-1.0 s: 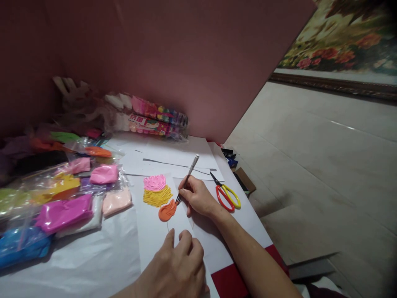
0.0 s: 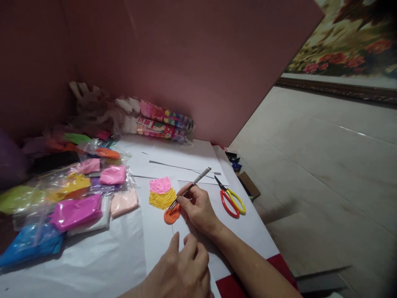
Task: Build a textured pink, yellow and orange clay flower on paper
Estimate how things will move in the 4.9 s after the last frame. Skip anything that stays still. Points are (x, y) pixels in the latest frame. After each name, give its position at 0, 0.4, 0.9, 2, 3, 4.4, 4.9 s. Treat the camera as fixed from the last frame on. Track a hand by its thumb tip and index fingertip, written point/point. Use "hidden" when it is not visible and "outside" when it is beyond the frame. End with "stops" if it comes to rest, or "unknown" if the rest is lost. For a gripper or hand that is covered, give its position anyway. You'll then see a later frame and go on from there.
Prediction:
small metal fork: (190, 187) (187, 188) (190, 184) (189, 186) (190, 181) (189, 182) (190, 178)
right hand: (177, 197)/(178, 197) (177, 199)/(176, 199) (181, 196)/(181, 196) (178, 198)/(177, 197) (182, 192)/(181, 192) (182, 197)/(180, 196) (183, 189)/(182, 189)

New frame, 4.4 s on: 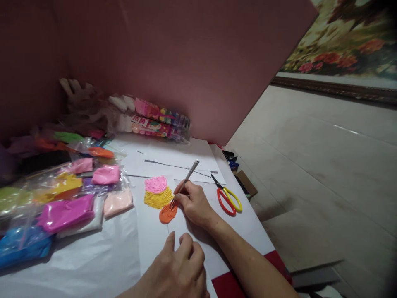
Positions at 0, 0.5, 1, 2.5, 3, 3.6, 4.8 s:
small metal fork: (185, 181) (186, 177) (191, 177) (204, 179) (203, 179) (196, 182) (195, 183)
left hand: (209, 277)/(199, 262) (210, 279)/(199, 262) (210, 274)/(198, 262) (169, 198)/(170, 202) (170, 196)/(173, 197) (170, 198)/(174, 196) (171, 199)/(174, 193)
right hand: (178, 196)/(175, 195) (179, 189)/(178, 188) (181, 185)/(182, 185) (190, 183)/(191, 183) (189, 184)/(189, 184) (183, 191)/(182, 191) (185, 191)/(181, 191)

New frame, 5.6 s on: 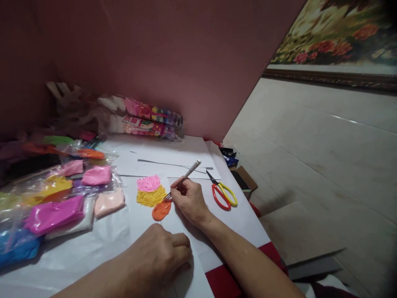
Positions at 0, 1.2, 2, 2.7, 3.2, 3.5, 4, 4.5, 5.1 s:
left hand: (182, 258)/(185, 271) (185, 258)/(187, 269) (185, 257)/(188, 270) (185, 258)/(188, 269) (184, 258)/(187, 269) (181, 257)/(183, 272) (179, 259)/(184, 272) (180, 259)/(182, 273) (168, 202)/(169, 197)
right hand: (173, 190)/(170, 190) (171, 189)/(170, 189) (174, 185)/(174, 184) (174, 187)/(173, 187) (176, 185)/(177, 183) (175, 191)/(174, 189) (176, 191)/(173, 191) (178, 187)/(177, 186) (169, 204)/(164, 178)

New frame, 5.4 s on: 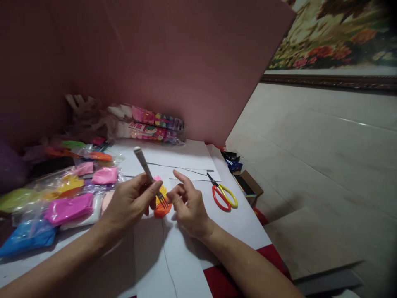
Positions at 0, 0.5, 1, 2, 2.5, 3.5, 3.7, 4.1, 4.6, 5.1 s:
small metal fork: (151, 177) (140, 186) (142, 197) (137, 198) (126, 192) (138, 193) (135, 192) (122, 188) (136, 191) (122, 189)
left hand: (162, 184)/(158, 196) (156, 196)/(154, 201) (156, 206)/(158, 209) (149, 206)/(150, 209) (142, 200)/(141, 203) (149, 199)/(151, 201) (146, 198)/(147, 200) (143, 193)/(142, 195) (147, 198)/(148, 199) (143, 193)/(142, 196)
right hand: (171, 194)/(173, 172) (179, 181)/(176, 186) (177, 183)/(174, 190) (169, 192)/(175, 221) (168, 193)/(174, 221) (167, 193)/(174, 220) stops

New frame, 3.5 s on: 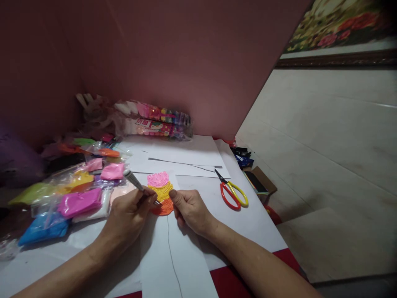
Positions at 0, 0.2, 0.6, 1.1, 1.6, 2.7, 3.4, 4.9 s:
small metal fork: (142, 189) (139, 188) (127, 184) (141, 187) (127, 185) (142, 190) (141, 192) (131, 192)
left hand: (154, 195)/(156, 197) (150, 194)/(152, 196) (147, 189)/(146, 191) (151, 194)/(153, 195) (148, 190)/(147, 192) (154, 196)/(154, 200) (151, 197)/(153, 201) (146, 196)/(146, 197)

